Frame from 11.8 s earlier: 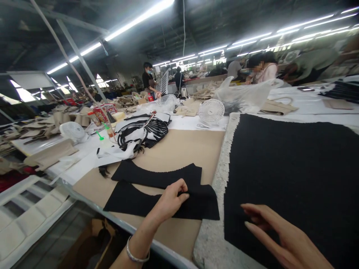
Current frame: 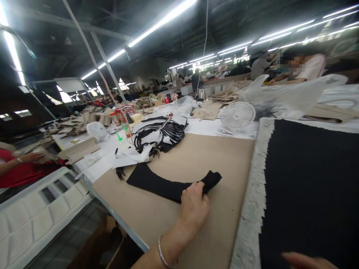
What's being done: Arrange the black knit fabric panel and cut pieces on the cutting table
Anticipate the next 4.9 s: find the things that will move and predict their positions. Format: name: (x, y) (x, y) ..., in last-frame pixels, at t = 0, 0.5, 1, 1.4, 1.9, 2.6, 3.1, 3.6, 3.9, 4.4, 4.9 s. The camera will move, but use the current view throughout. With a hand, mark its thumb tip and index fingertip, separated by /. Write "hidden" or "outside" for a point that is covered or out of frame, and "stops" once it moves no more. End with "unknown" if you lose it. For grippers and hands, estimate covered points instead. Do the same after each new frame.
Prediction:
curved black fabric piece: (171, 190) (156, 182) (154, 186) (152, 186) (151, 185) (150, 186) (151, 186) stops
left hand: (203, 196)/(208, 189) (167, 190)/(164, 180) (156, 186)/(162, 186) (154, 187)/(160, 185) (153, 186)/(159, 184) (153, 186)/(160, 183) (148, 184)/(159, 182) (155, 187)/(160, 182) (155, 186)/(161, 183) stops

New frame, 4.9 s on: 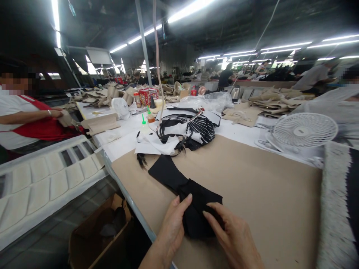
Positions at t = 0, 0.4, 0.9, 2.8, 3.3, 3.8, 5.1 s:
curved black fabric piece: (187, 190) (187, 190) (187, 189) hidden hidden (206, 207) (212, 205)
right hand: (207, 210)/(204, 209) (206, 211)/(208, 216) (207, 210)/(206, 208) unknown

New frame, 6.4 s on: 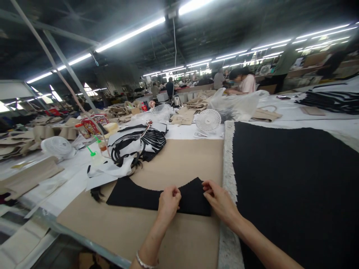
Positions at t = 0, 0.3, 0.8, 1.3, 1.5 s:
curved black fabric piece: (159, 200) (160, 200) (159, 199) (154, 197) (145, 186)
curved black fabric piece: hidden hidden hidden (182, 202) (172, 200)
left hand: (178, 194)/(181, 197) (196, 202)/(194, 197) (187, 195)/(191, 197) (168, 182)/(168, 185) (140, 175)/(139, 176)
right hand: (207, 192)/(202, 186) (209, 188)/(204, 184) (212, 187)/(206, 185) (200, 201)/(195, 187) (196, 199)/(193, 187)

